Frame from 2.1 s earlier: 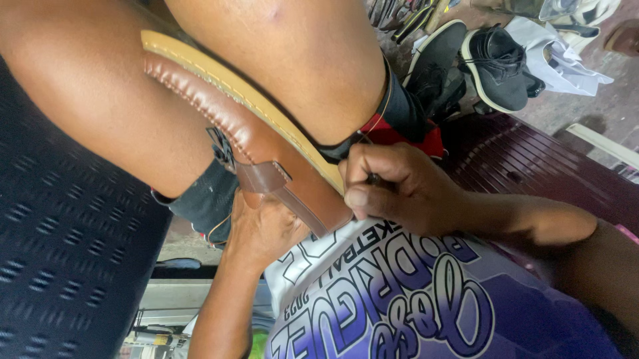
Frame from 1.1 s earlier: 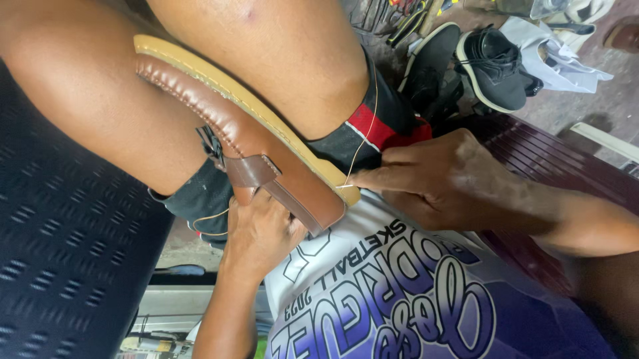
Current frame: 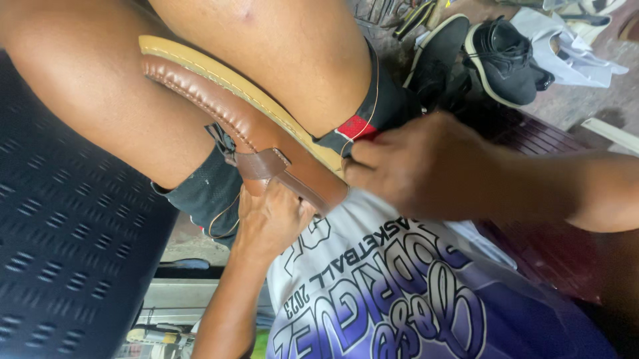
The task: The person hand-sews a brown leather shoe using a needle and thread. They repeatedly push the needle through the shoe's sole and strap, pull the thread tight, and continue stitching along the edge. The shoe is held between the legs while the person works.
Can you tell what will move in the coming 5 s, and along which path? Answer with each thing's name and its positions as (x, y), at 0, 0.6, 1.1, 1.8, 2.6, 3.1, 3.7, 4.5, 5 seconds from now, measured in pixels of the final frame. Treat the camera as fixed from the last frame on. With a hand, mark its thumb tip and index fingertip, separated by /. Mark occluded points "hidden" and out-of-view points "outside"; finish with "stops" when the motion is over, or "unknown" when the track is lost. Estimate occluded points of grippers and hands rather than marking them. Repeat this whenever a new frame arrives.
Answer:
stitching awl needle: (344, 167) (344, 165) (344, 167) (347, 173) (347, 175) (362, 162) (381, 146) (377, 174) (375, 186)
tan sewing thread: (367, 125) (367, 119) (370, 112) (235, 220) (370, 119) (367, 119) (357, 154) (350, 171) (355, 198)
left hand: (319, 192)/(312, 170) (316, 194)/(312, 171) (299, 202)/(293, 195) (314, 205)/(306, 192) (303, 194)/(302, 195) (305, 194)/(305, 194) (292, 213)/(288, 200) (331, 191)/(331, 177) (359, 206)/(339, 136)
right hand: (378, 185)/(366, 171) (359, 167)/(383, 164) (345, 175)/(370, 165) (353, 171)/(364, 165) (362, 179)/(371, 172) (365, 181)/(362, 170) (373, 154)/(418, 131) (367, 201)/(349, 155) (374, 196)/(376, 189)

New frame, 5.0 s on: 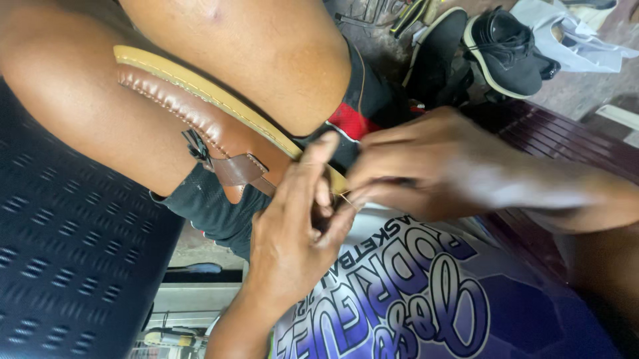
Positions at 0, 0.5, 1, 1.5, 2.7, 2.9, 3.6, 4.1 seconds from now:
brown leather loafer: (225, 132) (222, 134) (229, 140) (237, 135) (231, 135) (233, 133) (233, 137) (233, 142)
stitching awl needle: (364, 185) (364, 187) (364, 188) (349, 189) (340, 185) (354, 182) (342, 157) (359, 154)
tan sewing thread: (344, 197) (346, 145) (340, 167) (337, 182) (364, 134) (221, 225) (368, 112) (339, 127)
left hand: (350, 206)/(324, 136) (357, 211)/(297, 132) (276, 228)/(273, 227) (290, 210)/(272, 229) (287, 203)/(283, 208) (294, 207)/(285, 201) (304, 205)/(296, 189) (304, 212)/(295, 192)
right hand: (364, 195)/(366, 188) (509, 12)/(515, 15) (367, 183)/(339, 160) (320, 223)/(311, 167) (334, 212)/(332, 170) (347, 190)/(360, 183) (327, 174)/(348, 186) (369, 136)/(357, 162)

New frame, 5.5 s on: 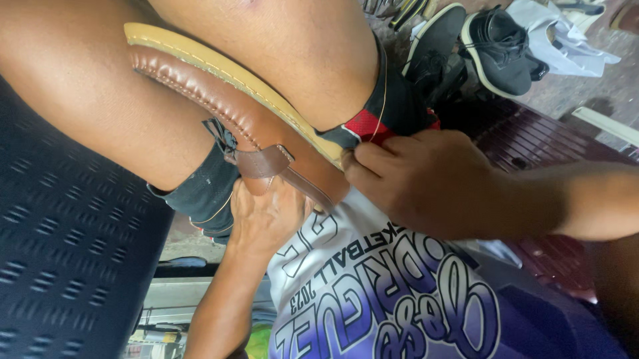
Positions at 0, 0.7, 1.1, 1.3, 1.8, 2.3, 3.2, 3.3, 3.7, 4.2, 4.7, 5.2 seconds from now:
brown leather loafer: (240, 120) (245, 116) (246, 120) (253, 118) (254, 114) (248, 117) (244, 118) (239, 117) (241, 123) (244, 121) (244, 126) (250, 122)
stitching awl needle: (345, 160) (340, 162) (348, 164) (352, 164) (351, 165) (350, 165) (344, 165) (348, 159) (389, 143) (375, 168) (405, 177) (391, 170)
tan sewing thread: (379, 120) (386, 105) (387, 101) (245, 217) (231, 226) (220, 223) (229, 217) (230, 216) (366, 153) (372, 136) (403, 119) (368, 157)
left hand: (315, 187)/(308, 166) (312, 183)/(306, 168) (283, 209)/(284, 204) (205, 238)/(217, 244) (307, 199)/(300, 187) (276, 189)/(288, 210) (308, 191)/(304, 195) (308, 191)/(305, 195) (303, 208)/(298, 193) (362, 178)/(358, 163) (333, 197)/(332, 154) (376, 203)/(318, 124)
right hand: (381, 188)/(360, 164) (351, 166)/(378, 161) (350, 166)/(378, 159) (356, 163)/(374, 157) (352, 163)/(368, 156) (356, 168)/(373, 161) (357, 171)/(371, 157) (355, 170)/(384, 155) (387, 149)/(445, 126) (391, 179)/(433, 146) (398, 191)/(395, 181) (390, 136)/(389, 129)

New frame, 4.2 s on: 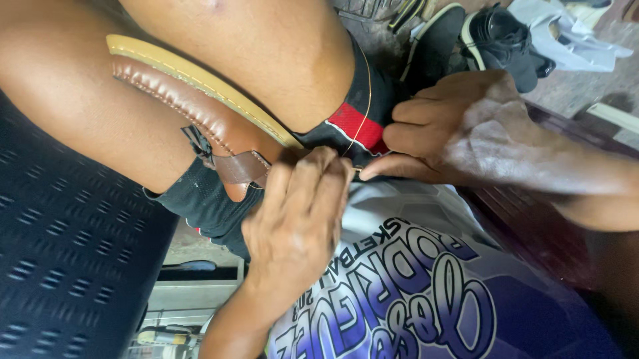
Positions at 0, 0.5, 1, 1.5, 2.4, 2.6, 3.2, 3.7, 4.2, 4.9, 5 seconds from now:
brown leather loafer: (225, 128) (223, 132) (230, 128) (222, 128) (236, 122) (235, 120) (228, 127) (231, 126) stops
stitching awl needle: (361, 170) (390, 177) (378, 171) (368, 172) (349, 174) (344, 173) (355, 166) (365, 160) (350, 147) (385, 122) (378, 127)
tan sewing thread: (354, 138) (383, 119) (352, 158) (337, 143) (246, 211) (241, 213) (345, 155) (341, 173) (369, 84) (336, 150) (353, 135)
left hand: (344, 179)/(338, 164) (314, 198)/(310, 157) (361, 204)/(294, 128) (356, 198)/(286, 123) (209, 226)/(213, 254) (191, 235)/(191, 245) (288, 197)/(282, 200) (293, 205)/(280, 201) (296, 195)/(289, 182) (302, 201)/(283, 178) (302, 202)/(285, 181)
right hand: (377, 179)/(419, 145) (383, 191)/(380, 181) (376, 137)/(375, 131) (379, 184)/(358, 148) (316, 209)/(313, 157) (317, 212)/(313, 159) (354, 218)/(332, 136) (351, 174)/(367, 165) (324, 163)/(349, 170) (381, 120)/(376, 134) (409, 100)/(383, 99)

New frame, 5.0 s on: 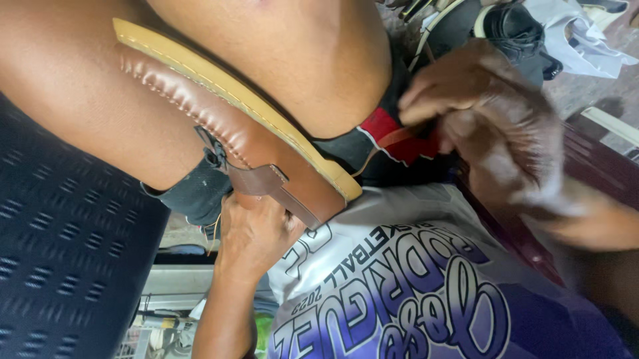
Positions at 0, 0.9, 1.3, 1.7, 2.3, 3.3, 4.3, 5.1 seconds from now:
stitching awl needle: (401, 144) (340, 169) (334, 170) (326, 172) (335, 174) (341, 174) hidden (377, 175)
tan sewing thread: (374, 152) (392, 114) (215, 235) (217, 234) (258, 222) (199, 233) (338, 198) (356, 177)
left hand: (307, 209)/(291, 187) (305, 201)/(294, 179) (304, 198)/(296, 178) (305, 194)/(294, 177) (233, 242)/(240, 244) (256, 216)/(268, 207) (301, 197)/(298, 204) (330, 228)/(318, 219)
right hand: (437, 119)/(409, 115) (381, 201)/(351, 171) (368, 176)/(365, 175) (353, 170)/(354, 167) (348, 173)/(364, 170) (345, 179)/(361, 171) (357, 183)/(362, 174) (384, 182)/(442, 160)

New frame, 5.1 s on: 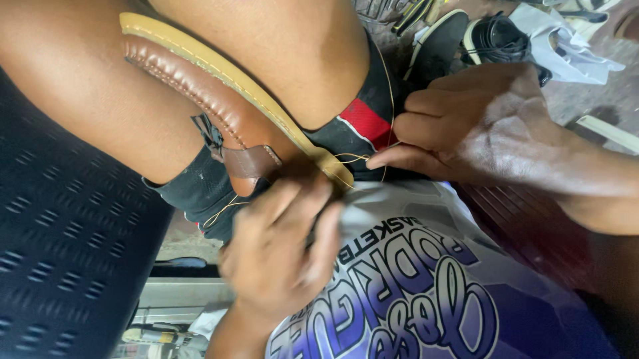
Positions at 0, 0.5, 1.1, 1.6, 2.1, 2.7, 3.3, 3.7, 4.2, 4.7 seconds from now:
brown leather loafer: (233, 115) (238, 117) (238, 112) (234, 116) (239, 126) (246, 117) (245, 112) (244, 118) stops
stitching awl needle: (371, 157) (392, 176) hidden hidden (373, 166) (347, 168) (345, 163) (355, 174) (325, 159) (322, 157)
tan sewing thread: (351, 160) (352, 183) (386, 101) (335, 123) (340, 126) (271, 198) (221, 224) (350, 141) (230, 206) (195, 216)
left hand: (325, 204)/(312, 191) (329, 168)/(331, 153) (352, 189)/(315, 105) (359, 186)/(301, 99) (252, 222)/(261, 213) (257, 210)/(246, 248) (289, 206)/(273, 182) (292, 188)/(287, 191) (181, 224)/(200, 241) (294, 190)/(285, 177)
right hand: (378, 163)/(434, 141) (375, 222)/(364, 167) (349, 182)/(352, 172) (454, 107)/(441, 96) (369, 183)/(339, 143) (314, 208)/(307, 146) (324, 206)/(311, 136) (345, 215)/(327, 139) (322, 202)/(328, 151) (322, 200)/(329, 147)

